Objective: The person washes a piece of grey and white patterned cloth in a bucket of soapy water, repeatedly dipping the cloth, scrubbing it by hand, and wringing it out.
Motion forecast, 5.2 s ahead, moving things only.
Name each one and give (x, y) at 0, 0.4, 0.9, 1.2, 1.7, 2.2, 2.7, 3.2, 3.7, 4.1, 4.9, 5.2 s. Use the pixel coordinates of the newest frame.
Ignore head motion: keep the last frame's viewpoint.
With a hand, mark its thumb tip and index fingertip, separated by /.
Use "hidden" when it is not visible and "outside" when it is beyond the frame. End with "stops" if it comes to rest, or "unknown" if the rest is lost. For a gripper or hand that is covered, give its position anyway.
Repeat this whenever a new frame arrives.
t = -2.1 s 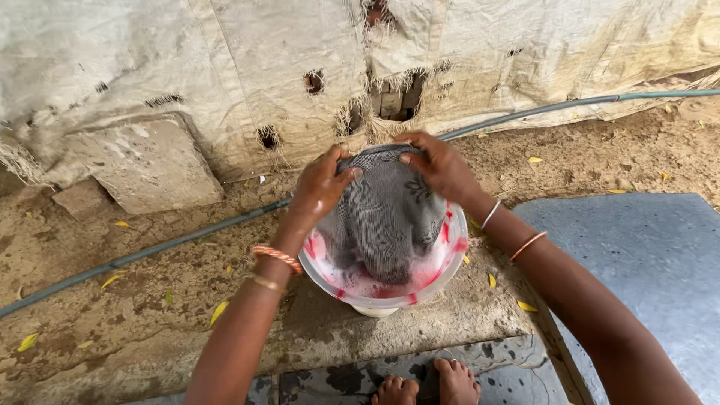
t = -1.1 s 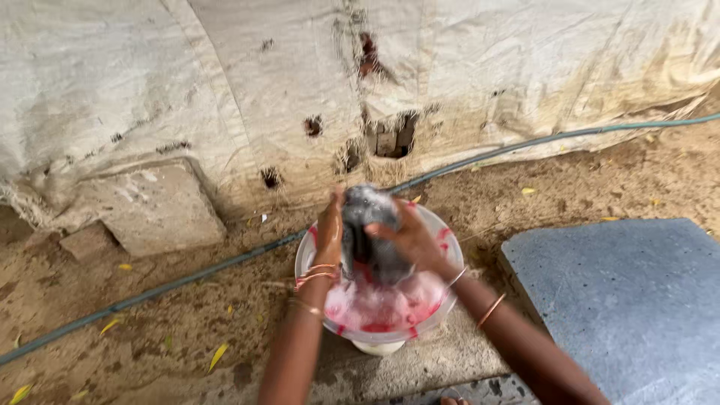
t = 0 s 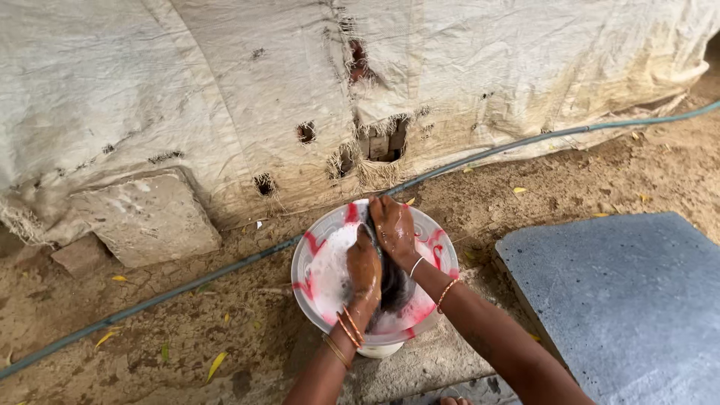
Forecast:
grey patterned cloth: (388, 270) (385, 269) (376, 243) (377, 236) (383, 276) (384, 192) (382, 285) (376, 244) (382, 242) (374, 259) (382, 209) (374, 274)
left hand: (360, 227)/(366, 241) (364, 225)/(367, 235) (343, 223)/(334, 212) (338, 225)/(334, 209) (355, 269)/(358, 269) (318, 179)/(328, 165) (360, 294)/(366, 279) (331, 236)/(334, 227) (339, 241)/(352, 220) (360, 303)/(367, 290) (322, 199)/(336, 177) (344, 269)/(360, 254)
right hand: (371, 217)/(370, 204) (371, 218)/(372, 212) (388, 204)/(389, 197) (396, 222)/(382, 206) (405, 273)/(377, 254) (416, 172)/(409, 141) (397, 315)/(382, 287) (424, 224)/(407, 207) (418, 227)/(393, 210) (411, 295)/(385, 275) (423, 163)/(420, 168) (404, 269)/(376, 250)

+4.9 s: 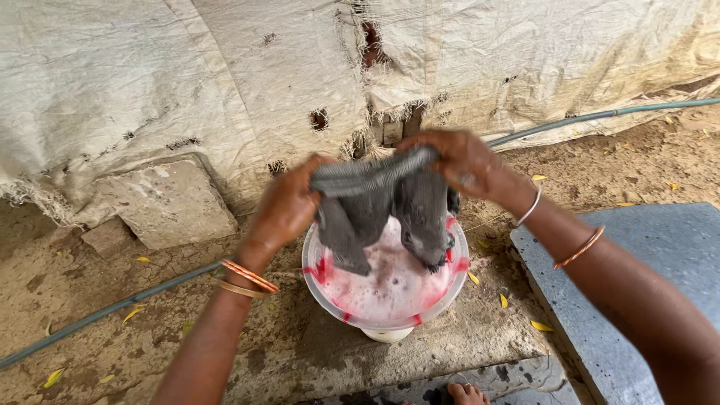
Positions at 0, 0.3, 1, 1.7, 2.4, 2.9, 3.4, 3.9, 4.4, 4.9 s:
grey patterned cloth: (382, 202) (378, 265) (384, 218) (387, 251) (371, 249) (383, 244) (390, 262) (374, 249) stops
left hand: (322, 191)/(336, 169) (349, 260)/(366, 245) (340, 212)/(343, 194) (367, 201)/(372, 206) (362, 196)/(369, 212) (362, 224)/(346, 211) (354, 254)/(356, 250) (358, 189)/(364, 194) (365, 199)/(376, 209) (372, 184)/(367, 204)
right hand: (426, 155)/(423, 160) (408, 261)/(381, 241) (424, 187)/(406, 169) (381, 196)/(384, 185) (367, 213)/(380, 187) (395, 236)/(384, 195) (399, 255)/(389, 241) (371, 214)/(375, 196) (384, 207)/(386, 194) (359, 230)/(391, 176)

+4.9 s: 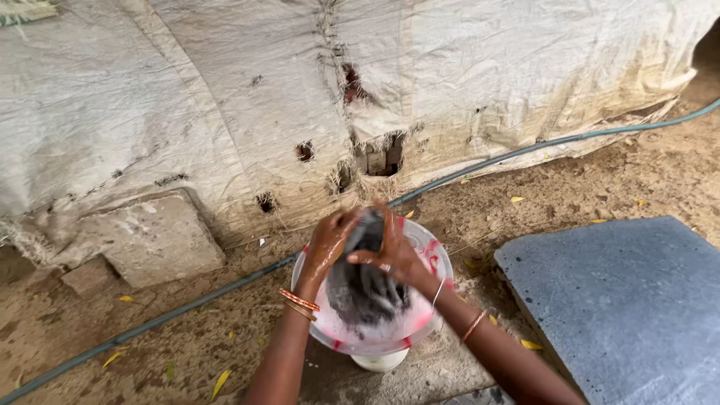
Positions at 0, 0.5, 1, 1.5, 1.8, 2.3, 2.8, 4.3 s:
grey patterned cloth: (367, 276) (379, 241) (353, 243) (374, 263) (372, 279) (381, 246) (377, 253) (378, 287)
left hand: (359, 209)/(354, 228) (332, 238)/(341, 247) (323, 214)/(343, 224) (352, 256)/(337, 235) (354, 293)/(360, 269) (327, 268)/(325, 257) (365, 224)/(346, 224) (363, 290)/(365, 267)
right hand: (349, 254)/(376, 200) (411, 183)/(398, 174) (354, 232)/(367, 213) (399, 227)/(387, 212) (394, 294)/(378, 278) (427, 201)/(418, 179) (377, 225)/(383, 214) (396, 303)/(386, 279)

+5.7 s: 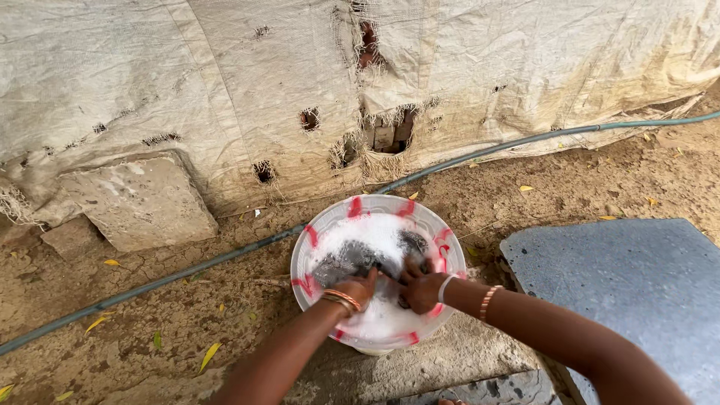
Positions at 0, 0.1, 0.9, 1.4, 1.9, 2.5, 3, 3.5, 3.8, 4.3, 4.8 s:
grey patterned cloth: (366, 262) (365, 264) (370, 246) (388, 247) (403, 247) (405, 236) (413, 222) (392, 241) (412, 203) (369, 236) (397, 241)
left hand: (358, 293)/(362, 286) (362, 290)/(366, 284) (339, 194)/(340, 184) (375, 205)/(369, 200) (381, 192)/(389, 191) (369, 186)/(373, 187) (412, 242)/(382, 183) unknown
right hand: (398, 293)/(385, 284) (407, 296)/(399, 297) (361, 203)/(365, 197) (372, 198)/(382, 203) (385, 215)/(386, 198) (380, 200)/(388, 193) (322, 234)/(334, 218) (279, 237)/(294, 219) (298, 233)/(316, 214) (350, 227)/(369, 212) (388, 179)/(389, 173)

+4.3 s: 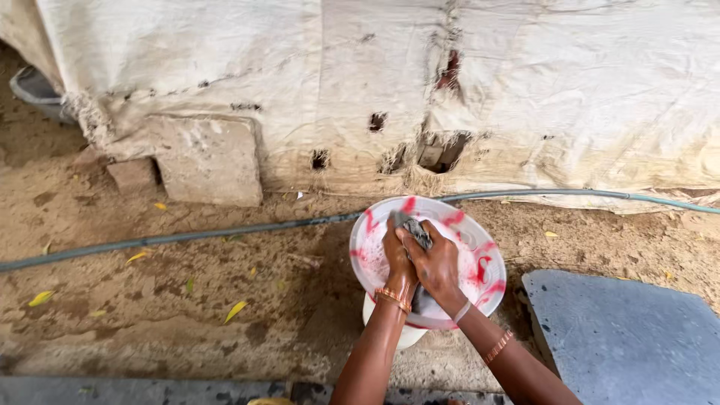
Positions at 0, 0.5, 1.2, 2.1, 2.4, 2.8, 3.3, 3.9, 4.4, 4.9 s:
grey patterned cloth: (414, 242) (441, 252) (411, 253) (450, 232) (412, 262) (407, 251) (406, 256) (416, 263) (452, 232) (476, 221)
white and red plastic basin: (428, 262) (428, 262) (428, 262) (443, 261) (442, 259) (439, 244) (434, 262) (448, 262) stops
left hand: (394, 217)/(404, 216) (415, 215)/(414, 210) (414, 295)/(400, 262) (358, 241)/(352, 229) (363, 241)/(357, 222) (363, 229)/(359, 206) (352, 254)/(349, 247) (391, 291)/(405, 261) (397, 247)/(402, 238) (409, 217)/(403, 215)
right hand: (405, 228)/(422, 219) (444, 193)/(444, 188) (417, 284)/(411, 251) (509, 178)/(490, 165) (428, 272)/(421, 245) (426, 277)/(418, 256) (433, 291)/(421, 269) (421, 297)/(418, 280) (464, 175)/(461, 167) (552, 177)/(530, 138)

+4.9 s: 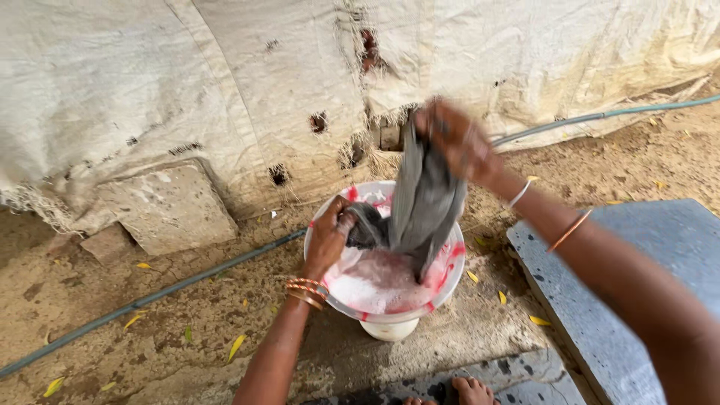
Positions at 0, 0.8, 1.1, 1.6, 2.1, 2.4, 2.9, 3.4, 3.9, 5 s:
grey patterned cloth: (414, 202) (386, 259) (377, 233) (385, 234) (387, 262) (389, 251) (377, 253) (395, 241) (387, 267) (383, 274)
left hand: (354, 214)/(351, 212) (367, 255)/(358, 253) (367, 218)/(354, 204) (379, 227)/(367, 219) (338, 204)/(358, 214) (368, 209)/(358, 218) (334, 212)/(358, 215) (375, 241)/(368, 229) (351, 236)/(359, 235) (346, 229)/(367, 226)
right hand: (468, 142)/(440, 108) (380, 284)/(376, 258) (383, 205)/(372, 186) (389, 194)/(386, 193) (382, 202)/(389, 188) (368, 215)/(372, 217) (376, 205)/(372, 192) (405, 200)/(401, 191) (349, 248)/(352, 235) (365, 242)/(360, 226)

